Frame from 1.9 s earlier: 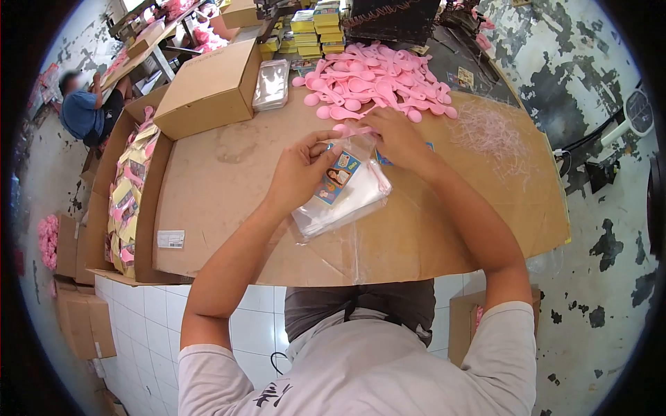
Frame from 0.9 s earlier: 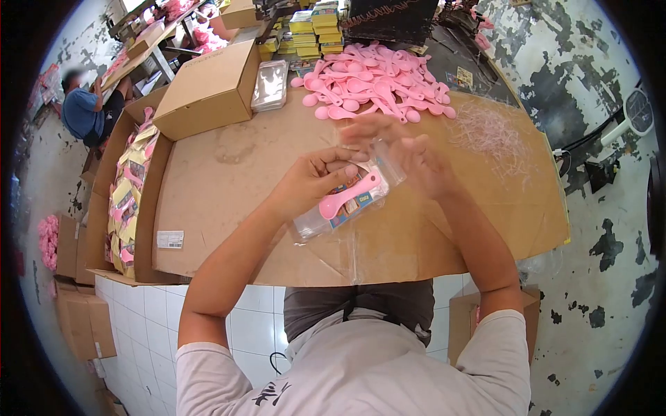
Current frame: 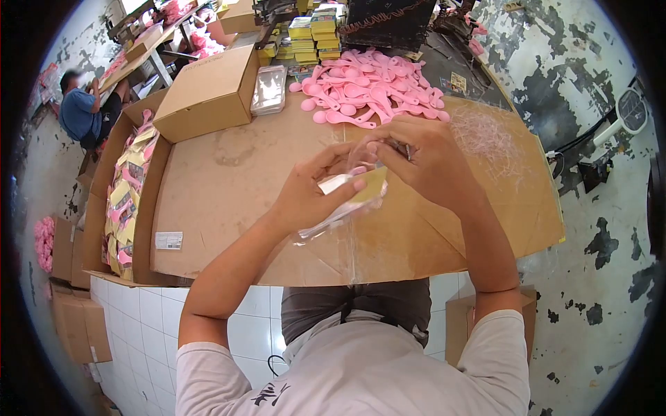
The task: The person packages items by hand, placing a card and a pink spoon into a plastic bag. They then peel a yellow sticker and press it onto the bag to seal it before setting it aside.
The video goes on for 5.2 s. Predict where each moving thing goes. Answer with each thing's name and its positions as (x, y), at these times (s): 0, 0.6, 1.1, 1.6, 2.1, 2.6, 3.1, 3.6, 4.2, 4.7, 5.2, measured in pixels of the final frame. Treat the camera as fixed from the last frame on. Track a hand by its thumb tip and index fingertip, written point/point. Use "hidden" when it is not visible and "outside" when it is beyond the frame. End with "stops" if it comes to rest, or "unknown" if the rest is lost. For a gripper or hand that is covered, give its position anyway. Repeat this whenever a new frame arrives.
clear plastic bag: (352, 184) (352, 198) (351, 186) (355, 185) (363, 183) (365, 185) (365, 180) (137, 133) hidden hidden hidden
blue picture card with yellow back: (356, 187) (352, 204) (351, 189) (355, 189) (363, 181) (364, 183) (364, 176) (135, 137) hidden hidden hidden
pink plastic spoon: (354, 179) (348, 210) (351, 199) (359, 199) (363, 189) (366, 192) (366, 188) (140, 122) hidden hidden hidden
clear plastic bag: hidden hidden hidden hidden hidden hidden hidden (334, 201) (341, 200) (321, 182) (335, 185)
blue picture card with yellow back: (392, 154) (392, 154) (392, 154) (392, 154) (392, 154) (392, 154) (392, 154) (392, 154) (397, 150) (372, 181) (399, 144)
thin adhesive liner strip: hidden (347, 146) (464, 128) hidden hidden hidden hidden hidden hidden hidden hidden
left hand: (360, 179)/(365, 150) (351, 173)/(351, 146) (345, 158)/(351, 140) (346, 155)/(346, 138) (348, 160)/(354, 152) (342, 154)/(353, 149) (347, 157)/(355, 149) (176, 143)/(194, 125) (342, 177)/(340, 170) (322, 150)/(323, 142) (339, 164)/(339, 154)
right hand: (377, 150)/(384, 145) (360, 158)/(360, 144) (470, 117)/(466, 116) (378, 170)/(372, 148) (378, 158)/(371, 151) (389, 156)/(378, 154) (378, 174)/(372, 154) (406, 147)/(407, 134) (408, 144)/(408, 137) (385, 169)/(381, 164) (406, 137)/(403, 133)

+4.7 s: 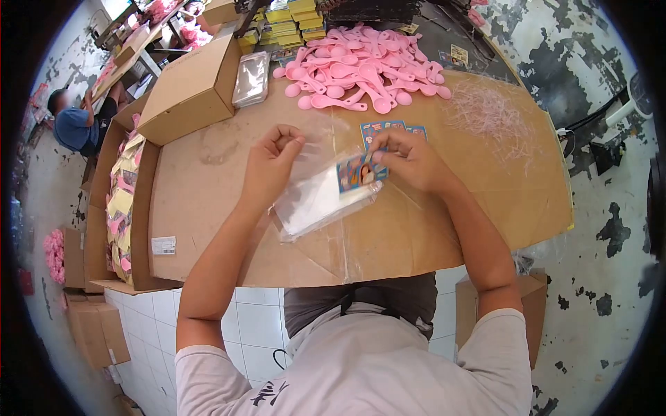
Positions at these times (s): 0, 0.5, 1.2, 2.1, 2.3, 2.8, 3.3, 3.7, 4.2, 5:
clear plastic bag: (307, 175) (323, 177) (315, 179) (325, 192) (319, 189) (315, 183) (321, 192) (323, 197) (325, 198) (320, 194)
blue picture card with yellow back: (361, 172) (388, 129) (369, 147) (331, 186) (322, 187) (317, 181) (321, 192) (324, 197) (326, 205) (319, 202)
pink plastic spoon: hidden hidden (373, 97) (373, 97) (373, 97) (369, 121) (366, 150) (360, 153) (318, 198) (315, 209)
left hand: (303, 141)/(304, 132) (323, 155)/(324, 144) (316, 147)/(321, 147) (334, 163)/(337, 158) (327, 157)/(329, 153) (318, 149)/(320, 142) (328, 160)/(334, 151) (331, 163)/(337, 159) (320, 164)/(343, 162) (329, 164)/(330, 132)
right hand: (376, 156)/(372, 151) (397, 120)/(395, 116) (384, 134)/(379, 127) (358, 169)/(352, 158) (369, 127)/(367, 116) (379, 120)/(372, 110) (376, 144)/(366, 139) (363, 144)/(354, 136) (342, 166)/(332, 156) (330, 137)/(324, 120)

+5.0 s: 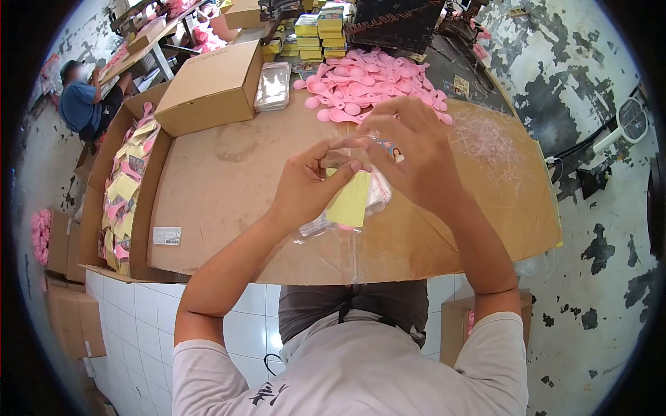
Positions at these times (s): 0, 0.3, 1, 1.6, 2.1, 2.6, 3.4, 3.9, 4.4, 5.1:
clear plastic bag: (349, 192) (343, 196) (348, 199) (344, 201) (349, 199) (350, 191) (369, 185) (368, 187) (367, 179) hidden
blue picture card with yellow back: (349, 199) (343, 201) (347, 204) (344, 207) (349, 206) (350, 194) (369, 185) (368, 186) (365, 177) hidden
pink plastic spoon: (340, 207) (338, 211) (339, 214) (339, 217) (342, 214) (349, 203) (369, 193) (368, 196) (368, 189) hidden
thin adhesive liner strip: hidden (335, 143) (374, 145) (366, 151) (368, 148) (492, 137) hidden hidden hidden hidden
left hand: (359, 167)/(360, 141) (352, 175)/(350, 147) (361, 179)/(361, 148) (357, 182)/(357, 149) (363, 184)/(362, 149) (356, 162)/(358, 156) (351, 165)/(354, 156) (351, 165)/(353, 159) (354, 161)/(354, 150) (200, 107)/(209, 100)
right hand: (369, 142)/(367, 127) (353, 156)/(351, 141) (404, 149)/(404, 132) (409, 137)/(413, 126) (377, 150)/(380, 140) (498, 136)/(498, 118) (386, 162)/(380, 157) (388, 169)/(380, 163) (380, 180)/(372, 161) (410, 152)/(411, 136)

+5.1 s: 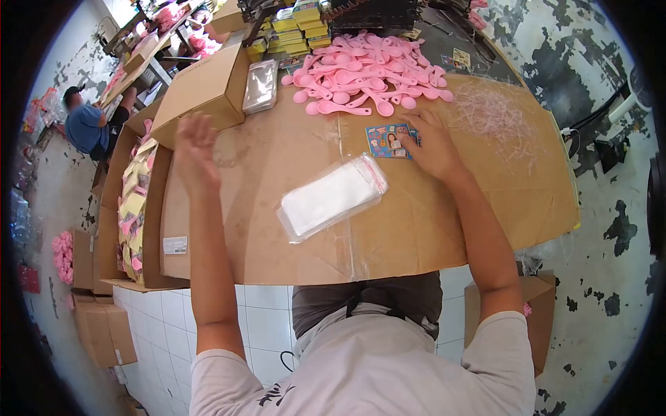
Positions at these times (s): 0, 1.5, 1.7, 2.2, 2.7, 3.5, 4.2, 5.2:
clear plastic bag: (332, 197) (330, 210) (330, 195) (327, 193) (335, 198) (336, 203) (341, 183) (347, 206)
blue picture card with yellow back: (388, 140) (356, 174) (345, 169) (330, 187) (336, 192) (333, 214) (343, 190) (344, 215)
pink plastic spoon: hidden hidden (378, 100) (378, 100) (363, 132) (335, 200) (337, 171) hidden
left hand: (181, 124)/(193, 114) (349, 182)/(348, 152) (344, 168)/(340, 144) (334, 162)/(337, 152) (343, 171)/(346, 159) (341, 173)/(354, 162) (342, 174)/(341, 136) (345, 183)/(343, 155)
right hand: (405, 136)/(404, 119) (363, 159)/(359, 141) (365, 157)/(362, 150) (399, 97)/(388, 86) (365, 120)/(368, 91) (353, 163)/(340, 150) (358, 151)/(356, 133) (354, 165)/(351, 156)

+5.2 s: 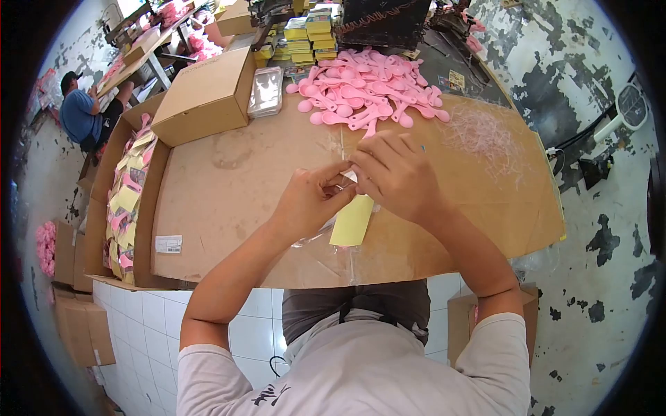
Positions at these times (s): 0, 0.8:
clear plastic bag: (352, 212) (347, 191)
blue picture card with yellow back: (352, 219) (347, 195)
thin adhesive liner strip: (351, 172) (488, 134)
left hand: (353, 190)/(352, 164) (335, 161)/(337, 144)
right hand: (365, 173)/(364, 164) (500, 132)/(502, 120)

